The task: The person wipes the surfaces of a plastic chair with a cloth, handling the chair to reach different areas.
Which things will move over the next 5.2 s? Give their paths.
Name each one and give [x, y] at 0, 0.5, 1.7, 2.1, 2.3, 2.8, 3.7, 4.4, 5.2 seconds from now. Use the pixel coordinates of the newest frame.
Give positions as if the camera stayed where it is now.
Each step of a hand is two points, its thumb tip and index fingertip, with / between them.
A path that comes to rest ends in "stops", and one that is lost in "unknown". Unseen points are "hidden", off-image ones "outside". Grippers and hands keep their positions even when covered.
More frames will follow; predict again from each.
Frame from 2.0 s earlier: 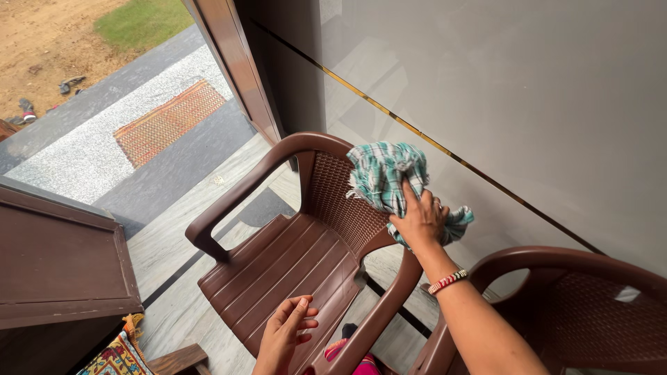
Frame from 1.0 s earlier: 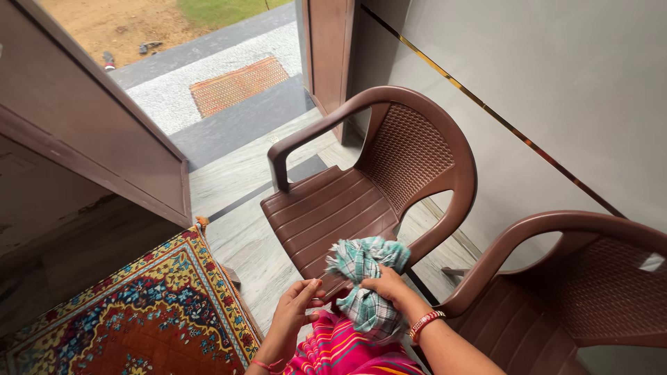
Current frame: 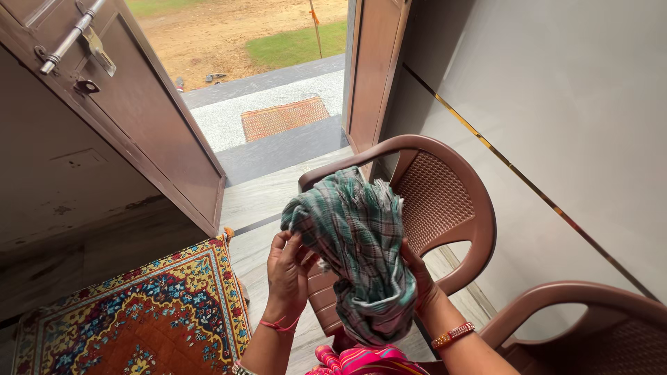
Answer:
teal and white checked cloth: [354, 245] [367, 232] [404, 226] [392, 224] [378, 225] [354, 241] [301, 238] [289, 247] [304, 256]
left hand: [298, 235]/[296, 234] [356, 213]/[347, 200] [268, 210]/[264, 209] [269, 201]/[262, 199] [248, 196]/[244, 194] [196, 221]/[196, 222] [193, 184]/[185, 169] [142, 189]/[147, 175] [4, 211]/outside
right hand: [396, 241]/[363, 239] [387, 224]/[377, 215] [511, 156]/[504, 150] [487, 160]/[480, 160] [484, 166]/[472, 174] [461, 176]/[441, 197] [434, 202]/[418, 205] [443, 229]/[444, 228] [546, 112]/[516, 127]

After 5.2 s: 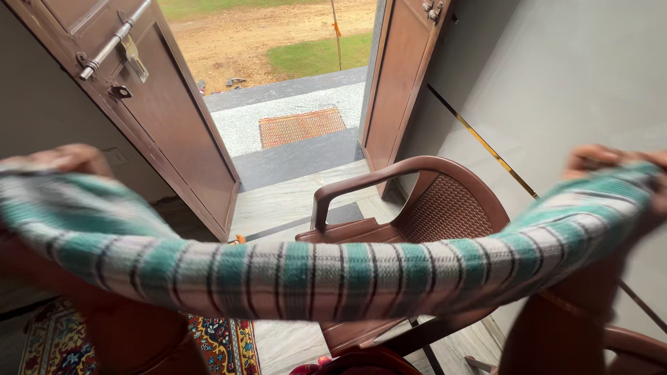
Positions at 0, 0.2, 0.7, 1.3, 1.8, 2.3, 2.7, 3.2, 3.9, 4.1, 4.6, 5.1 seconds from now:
teal and white checked cloth: [328, 279] [375, 311] [359, 263] [354, 209] [359, 265] [363, 261] [390, 226] [414, 224] [378, 199] [385, 203] [400, 237] [434, 209]
left hand: [44, 214]/[33, 172] [327, 146]/[335, 147] [328, 154]/[331, 124] [161, 201]/[160, 196] [179, 175]/[164, 168] [394, 169]/[392, 162] [368, 222]/[352, 202] [325, 220]/[328, 211] [302, 157]/[304, 147] [305, 149]/[297, 129] [307, 127]/[290, 111] [347, 231]/[371, 236]
right hand: [582, 148]/[549, 160] [451, 123]/[424, 137] [402, 170]/[396, 142] [546, 172]/[548, 177] [642, 151]/[626, 150] [410, 185]/[402, 178] [426, 166]/[422, 159] [474, 160]/[472, 151] [468, 175]/[458, 184] [479, 171]/[452, 168] [466, 217]/[433, 202] [533, 122]/[501, 136]

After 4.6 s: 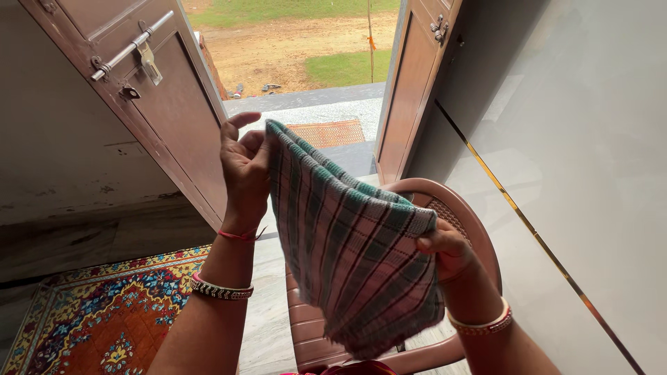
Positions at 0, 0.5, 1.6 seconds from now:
teal and white checked cloth: [354, 250] [396, 225] [297, 264]
left hand: [273, 134]/[261, 118] [319, 239]/[349, 248] [235, 170]/[268, 166]
right hand: [423, 237]/[391, 218] [480, 143]/[436, 155] [394, 207]/[354, 205]

